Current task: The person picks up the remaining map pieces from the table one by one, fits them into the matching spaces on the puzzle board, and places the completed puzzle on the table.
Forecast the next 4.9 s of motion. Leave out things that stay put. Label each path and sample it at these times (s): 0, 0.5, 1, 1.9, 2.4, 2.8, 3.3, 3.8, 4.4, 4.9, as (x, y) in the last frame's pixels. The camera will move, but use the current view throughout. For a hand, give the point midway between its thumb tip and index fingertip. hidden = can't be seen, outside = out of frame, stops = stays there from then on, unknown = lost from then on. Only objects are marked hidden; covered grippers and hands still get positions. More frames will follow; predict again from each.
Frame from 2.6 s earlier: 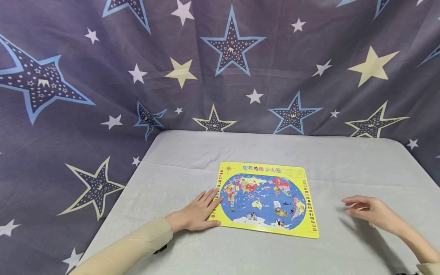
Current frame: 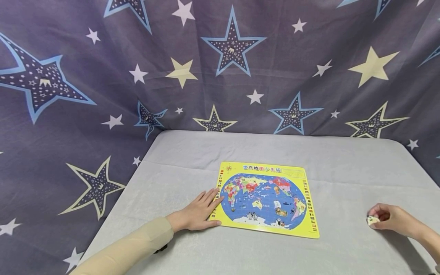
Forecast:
small pale yellow map puzzle piece: (373, 221) (363, 217) (354, 212) (320, 202) (305, 198) (296, 197) (288, 197) (280, 196) (271, 198) (264, 200)

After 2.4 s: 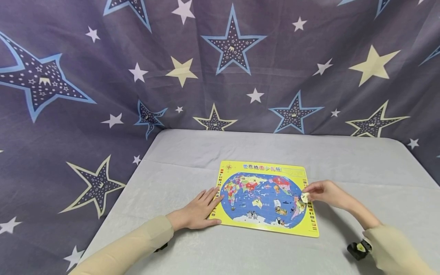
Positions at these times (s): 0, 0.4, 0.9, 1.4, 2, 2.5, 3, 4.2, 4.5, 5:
small pale yellow map puzzle piece: (305, 197) (295, 196) (287, 196) (280, 195) (271, 197) (264, 199) (259, 201) stops
right hand: (300, 195) (291, 193) (283, 192) (276, 192) (267, 194) (261, 195) (256, 198) (254, 200) stops

